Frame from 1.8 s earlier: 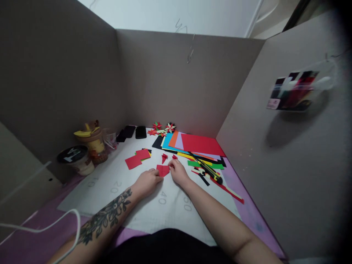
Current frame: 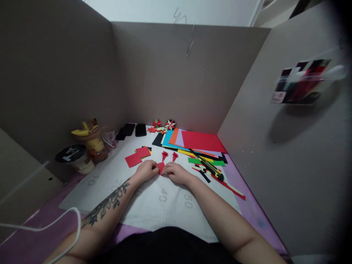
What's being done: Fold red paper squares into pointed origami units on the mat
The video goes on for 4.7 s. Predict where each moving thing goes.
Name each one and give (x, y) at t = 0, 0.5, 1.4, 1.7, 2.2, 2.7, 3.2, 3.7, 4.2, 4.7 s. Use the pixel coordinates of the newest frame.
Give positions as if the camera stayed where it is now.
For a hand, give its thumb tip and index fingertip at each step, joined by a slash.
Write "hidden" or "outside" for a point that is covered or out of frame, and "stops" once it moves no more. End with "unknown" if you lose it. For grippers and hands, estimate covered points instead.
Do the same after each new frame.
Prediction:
small folded red paper: (161, 167) (161, 167) (161, 167) (161, 167) (160, 167) (160, 168) (160, 168) (159, 166) (165, 174) (163, 162)
left hand: (158, 169)/(157, 171) (158, 169)/(157, 171) (157, 167)/(157, 170) (157, 168)/(156, 170) (157, 169)/(156, 170) (153, 169)/(156, 167) (152, 169)/(157, 168) (152, 162)/(156, 163) (160, 168)/(159, 167) (156, 164)/(159, 160)
right hand: (169, 174)/(160, 176) (169, 174)/(160, 177) (169, 173)/(160, 174) (168, 172)/(160, 174) (166, 174)/(158, 174) (165, 175)/(159, 177) (172, 168)/(163, 165) (169, 170)/(162, 170) (167, 168)/(164, 160) (170, 164)/(166, 161)

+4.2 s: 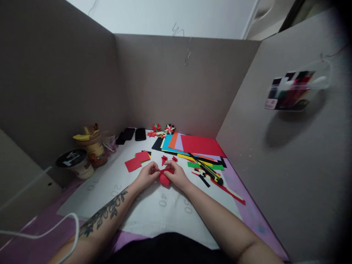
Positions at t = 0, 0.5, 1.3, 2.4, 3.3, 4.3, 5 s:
small folded red paper: (165, 178) (163, 166) (164, 164) (165, 170) (166, 171) (164, 171) (163, 170)
right hand: (166, 172)/(164, 165) (170, 168)/(166, 165) (167, 166)/(171, 168) (167, 168)/(165, 166) (168, 166)/(168, 170) stops

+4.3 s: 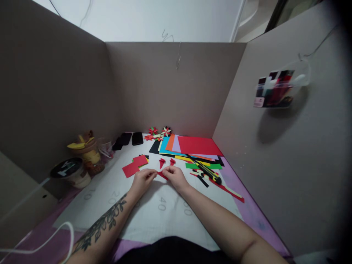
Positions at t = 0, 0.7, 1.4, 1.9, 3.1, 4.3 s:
small folded red paper: (162, 175) (161, 173) (161, 174) (164, 167) (161, 170) (158, 176)

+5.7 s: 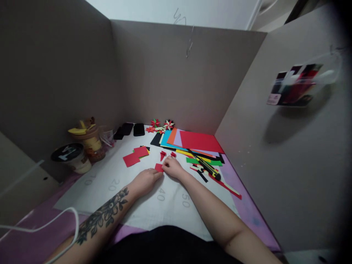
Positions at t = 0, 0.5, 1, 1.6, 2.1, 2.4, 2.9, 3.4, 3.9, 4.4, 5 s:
right hand: (163, 167)/(164, 168) (163, 166)/(164, 168) (162, 166)/(164, 166) (169, 165)/(164, 164) (166, 172)/(160, 174) (165, 171)/(159, 173) (166, 176)/(158, 177) (166, 177)/(160, 178) stops

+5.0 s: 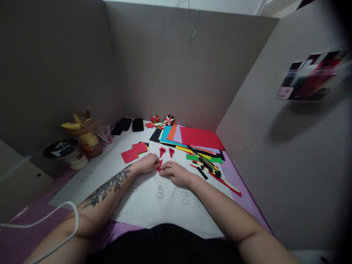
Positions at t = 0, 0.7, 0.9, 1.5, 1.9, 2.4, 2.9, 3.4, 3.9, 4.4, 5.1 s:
small folded red paper: (161, 166) (160, 165) (160, 165) (159, 166) (158, 165) (159, 163) (163, 157) (164, 160) (165, 163) (163, 160) (161, 162)
left hand: (159, 164)/(158, 166) (159, 164)/(158, 167) (159, 164)/(157, 167) (157, 161)/(155, 158) (153, 157)/(153, 156) (156, 160)/(156, 162) (163, 160)/(161, 153) (161, 161)/(161, 161) (160, 164)/(163, 165) (162, 161)/(161, 156) (166, 164)/(164, 157)
right hand: (166, 175)/(160, 176) (166, 174)/(158, 175) (165, 175)/(158, 176) (167, 177)/(161, 179) (168, 177)/(161, 179) (168, 171)/(162, 168) (168, 162)/(170, 166) (170, 161)/(169, 160) (169, 166)/(169, 164) (170, 162)/(169, 164) (169, 162)/(171, 156)

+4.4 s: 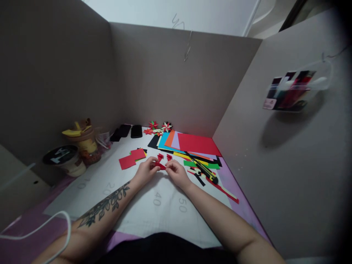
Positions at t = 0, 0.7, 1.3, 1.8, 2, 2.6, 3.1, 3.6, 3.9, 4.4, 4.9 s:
small folded red paper: (161, 166) (159, 169) (160, 170) (159, 169) (159, 168) (162, 170) (162, 171) (163, 173) (159, 170) (164, 164) (166, 165)
left hand: (159, 167)/(159, 162) (164, 170)/(162, 163) (164, 172)/(163, 164) (164, 170)/(159, 163) (162, 168)/(158, 162) (161, 167)/(161, 164) (163, 168)/(162, 164) (162, 170)/(163, 164) (159, 166)/(158, 157) (159, 164)/(158, 157) (162, 168)/(161, 171)
right hand: (167, 169)/(167, 170) (167, 169)/(169, 163) (167, 169)/(167, 165) (169, 168)/(169, 164) (169, 169)/(166, 167) (168, 168)/(166, 169) (166, 168)/(168, 167) (167, 169)/(167, 163) (164, 171)/(162, 166) (164, 167)/(166, 168) (166, 167)/(167, 167)

